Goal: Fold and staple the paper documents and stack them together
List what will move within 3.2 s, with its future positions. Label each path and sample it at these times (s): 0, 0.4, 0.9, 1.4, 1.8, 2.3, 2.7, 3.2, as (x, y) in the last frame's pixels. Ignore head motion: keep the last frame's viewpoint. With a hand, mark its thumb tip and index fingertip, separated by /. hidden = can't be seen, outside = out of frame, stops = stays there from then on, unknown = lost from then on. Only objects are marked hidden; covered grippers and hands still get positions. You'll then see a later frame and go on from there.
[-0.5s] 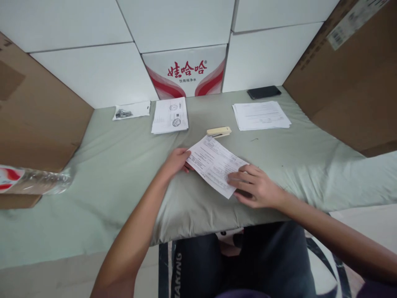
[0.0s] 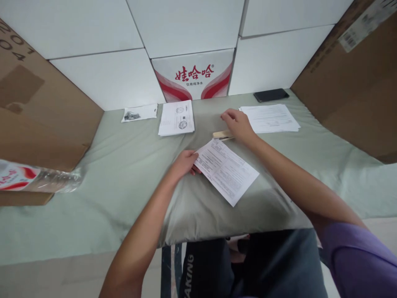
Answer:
folded white printed document: (226, 171) (225, 171) (225, 171) (225, 171) (225, 172) (224, 173) (206, 162) (166, 124)
left hand: (198, 155)/(205, 158) (198, 155)/(205, 158) (199, 156)/(205, 158) (199, 156)/(205, 159) (198, 156)/(205, 159) (198, 156)/(205, 160) (181, 149)/(186, 152) (139, 127)/(143, 136)
right hand: (224, 116)/(221, 122) (214, 117)/(215, 120) (212, 121)/(212, 122) (215, 124)/(212, 126) (213, 124)/(210, 125) (216, 124)/(213, 125) (214, 116)/(212, 122) (205, 114)/(207, 122)

